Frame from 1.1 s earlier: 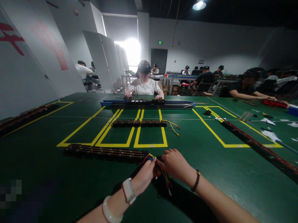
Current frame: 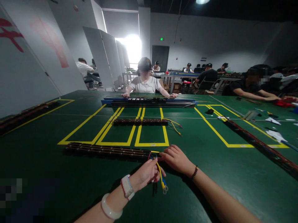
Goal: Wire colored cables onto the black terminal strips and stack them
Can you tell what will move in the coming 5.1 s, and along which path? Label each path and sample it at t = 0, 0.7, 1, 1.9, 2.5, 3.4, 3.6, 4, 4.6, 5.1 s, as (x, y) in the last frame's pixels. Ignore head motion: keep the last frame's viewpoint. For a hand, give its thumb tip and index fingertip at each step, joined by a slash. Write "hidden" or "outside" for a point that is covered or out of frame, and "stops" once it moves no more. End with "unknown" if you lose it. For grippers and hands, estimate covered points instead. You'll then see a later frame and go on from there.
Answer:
black terminal strip with yellow and blue cables: (109, 151) (107, 152) (108, 152) (109, 151) (108, 151) (108, 153) (106, 153) (104, 153) (116, 147) (138, 129)
left hand: (159, 156)/(162, 162) (160, 160)/(161, 166) (159, 161)/(159, 166) (161, 162)/(156, 173) (146, 155)/(146, 148) (160, 164)/(156, 170) (152, 161)/(151, 168) (134, 162)/(133, 169) (134, 165)/(133, 172) (135, 166)/(134, 172)
right hand: (164, 159)/(159, 155) (151, 158)/(149, 155) (141, 154)/(141, 153) (162, 152)/(161, 151) (163, 152)/(161, 152) (163, 152)/(161, 152) (163, 150)/(161, 149) (138, 162)/(143, 152) (149, 144)/(153, 139) (166, 128)/(168, 123)

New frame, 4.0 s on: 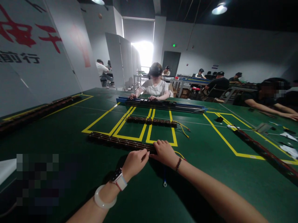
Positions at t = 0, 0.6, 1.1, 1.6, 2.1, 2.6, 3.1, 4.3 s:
black terminal strip with yellow and blue cables: (123, 143) (133, 139) (151, 126) stops
black terminal strip with red and blue cables: (264, 154) (264, 154) (264, 154) (292, 173) (292, 174) (293, 167) (240, 136) (125, 166)
right hand: (150, 155)/(154, 147) (160, 141)/(164, 138) (176, 129)/(178, 125) (269, 165)/(275, 164) outside outside (269, 153)/(289, 148) (167, 153)/(162, 150)

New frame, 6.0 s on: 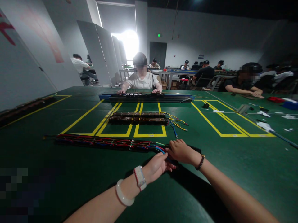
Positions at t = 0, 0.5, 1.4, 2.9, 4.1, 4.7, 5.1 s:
left hand: (169, 153)/(170, 155) (165, 154)/(171, 157) (167, 152)/(168, 158) (168, 153)/(170, 159) (166, 155)/(162, 165) (166, 157)/(166, 165) (167, 156)/(166, 165)
right hand: (166, 150)/(170, 149) (165, 151)/(172, 150) (167, 138)/(171, 140) (142, 141)/(147, 144) (167, 144)/(165, 141) (168, 139)/(167, 133) (172, 148)/(169, 142)

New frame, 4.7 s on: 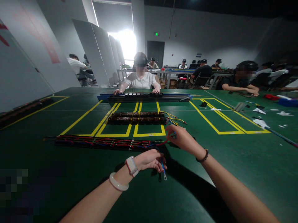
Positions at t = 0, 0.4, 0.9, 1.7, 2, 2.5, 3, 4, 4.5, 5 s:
left hand: (166, 155)/(165, 163) (166, 154)/(165, 163) (168, 154)/(169, 156) (167, 154)/(167, 158) (168, 154)/(168, 160) (166, 152)/(167, 156) (165, 151)/(168, 154) (165, 152)/(166, 156) (164, 154)/(160, 166) (164, 157)/(165, 159)
right hand: (168, 137)/(166, 132) (171, 146)/(168, 141) (171, 150)/(171, 146) (168, 148)/(172, 149) (169, 140)/(172, 140) (170, 151)/(164, 149) (170, 146)/(166, 146) (167, 146)/(164, 141) (167, 146)/(161, 142) (155, 156)/(153, 138)

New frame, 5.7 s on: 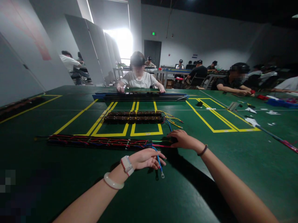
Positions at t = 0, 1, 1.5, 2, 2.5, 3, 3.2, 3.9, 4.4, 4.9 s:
right hand: (171, 146)/(166, 138) (164, 156)/(167, 153) (166, 138)/(170, 138) (166, 140)/(167, 137) (165, 155)/(161, 150) (144, 134)/(147, 135) (142, 136)/(144, 136) (162, 144)/(159, 140) (160, 143)/(156, 133) (166, 133)/(164, 126)

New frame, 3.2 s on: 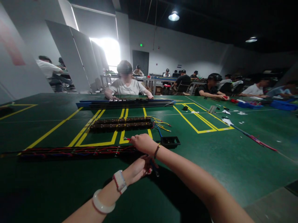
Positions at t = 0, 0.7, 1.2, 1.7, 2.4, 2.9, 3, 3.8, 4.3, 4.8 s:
black terminal strip with red and blue cables: (81, 152) (83, 153) (85, 154) (87, 153) (86, 153) (90, 152) (93, 149) (89, 145) (87, 148) (89, 148)
left hand: (152, 157)/(153, 160) (151, 155)/(148, 164) (150, 156)/(148, 163) (150, 155)/(151, 162) (150, 157)/(151, 162) (150, 156)/(150, 162) (150, 156)/(150, 161) (150, 153)/(152, 158) (155, 153)/(155, 157) (156, 152)/(155, 159)
right hand: (132, 142)/(134, 142) (152, 148)/(148, 145) (149, 147)/(145, 138) (154, 138)/(152, 130) (161, 151)/(154, 145) (160, 151)/(155, 147) (161, 150)/(154, 147) (160, 149)/(154, 147) (160, 155)/(154, 154) (157, 150)/(156, 149)

